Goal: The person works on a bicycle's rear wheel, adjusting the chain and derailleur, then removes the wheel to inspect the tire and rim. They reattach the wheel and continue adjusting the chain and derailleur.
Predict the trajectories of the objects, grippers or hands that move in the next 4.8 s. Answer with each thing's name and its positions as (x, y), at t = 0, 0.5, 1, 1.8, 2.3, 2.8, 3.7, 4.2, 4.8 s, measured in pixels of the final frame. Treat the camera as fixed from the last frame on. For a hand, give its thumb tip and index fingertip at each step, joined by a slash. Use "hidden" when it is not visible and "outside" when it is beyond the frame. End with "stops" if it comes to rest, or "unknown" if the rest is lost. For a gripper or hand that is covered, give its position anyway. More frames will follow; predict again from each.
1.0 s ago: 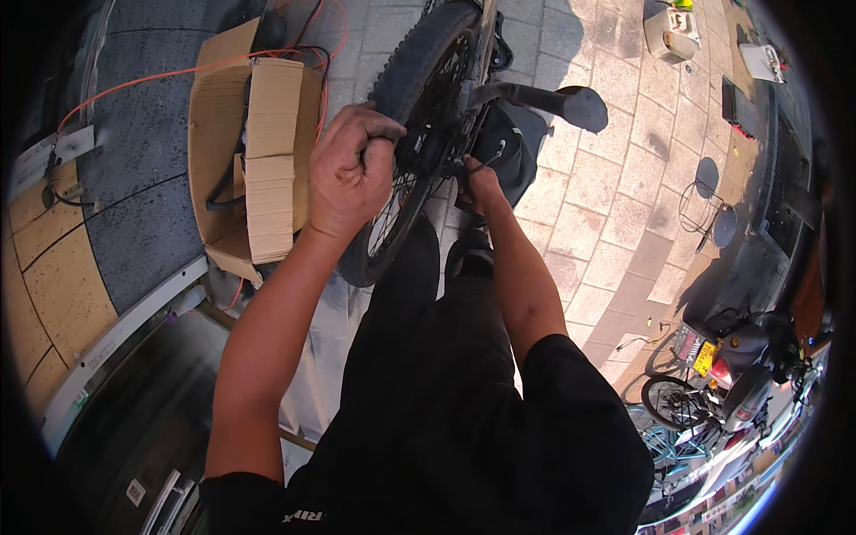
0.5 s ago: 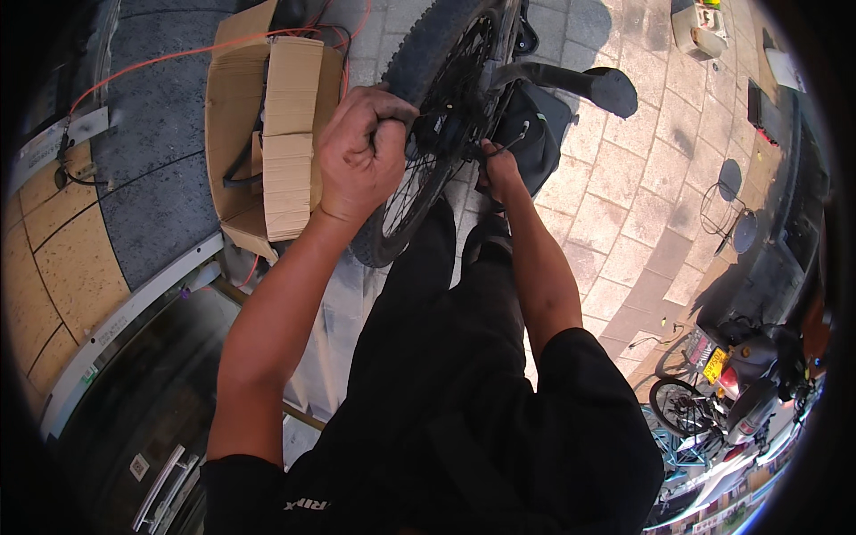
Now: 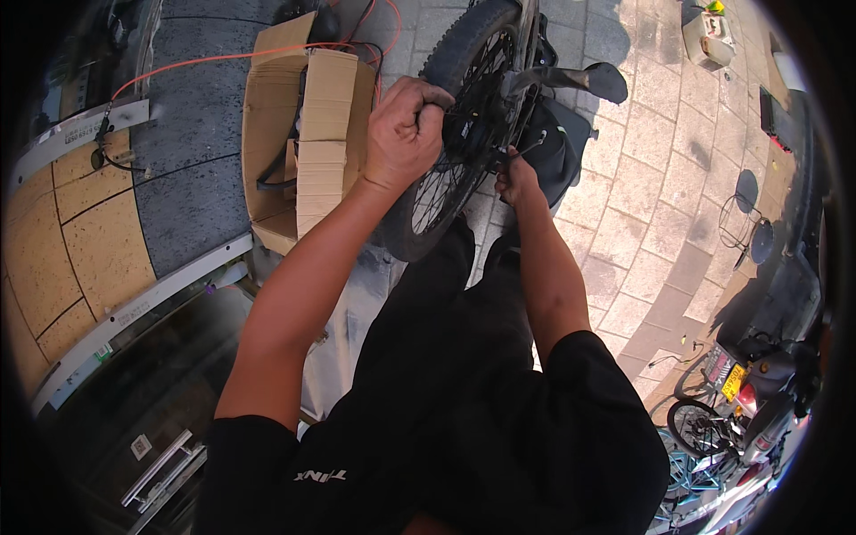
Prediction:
bicycle rear wheel with knobby black tire: (455, 127) (442, 139) (434, 121) (434, 121) (428, 113) (451, 119) (454, 121) (456, 122) (452, 129)
small metal axle nut: hidden hidden (346, 186) (355, 160) (420, 125) (457, 133) (459, 132) (453, 129) (446, 125)
left hand: (431, 102)/(442, 100) (436, 80)/(448, 74) (341, 170)/(361, 155) (349, 154)/(362, 157) (422, 125)/(424, 127) (457, 134)/(457, 134) (458, 137)/(464, 132) (452, 135)/(459, 126) (443, 128)/(450, 122)
right hand: (509, 147)/(505, 160) (536, 191)/(532, 195) (362, 208)/(372, 186) (349, 170)/(356, 163) (409, 144)/(417, 117) (427, 154)/(432, 138) (422, 157)/(429, 142) (423, 158)/(425, 140) (417, 159)/(419, 141)

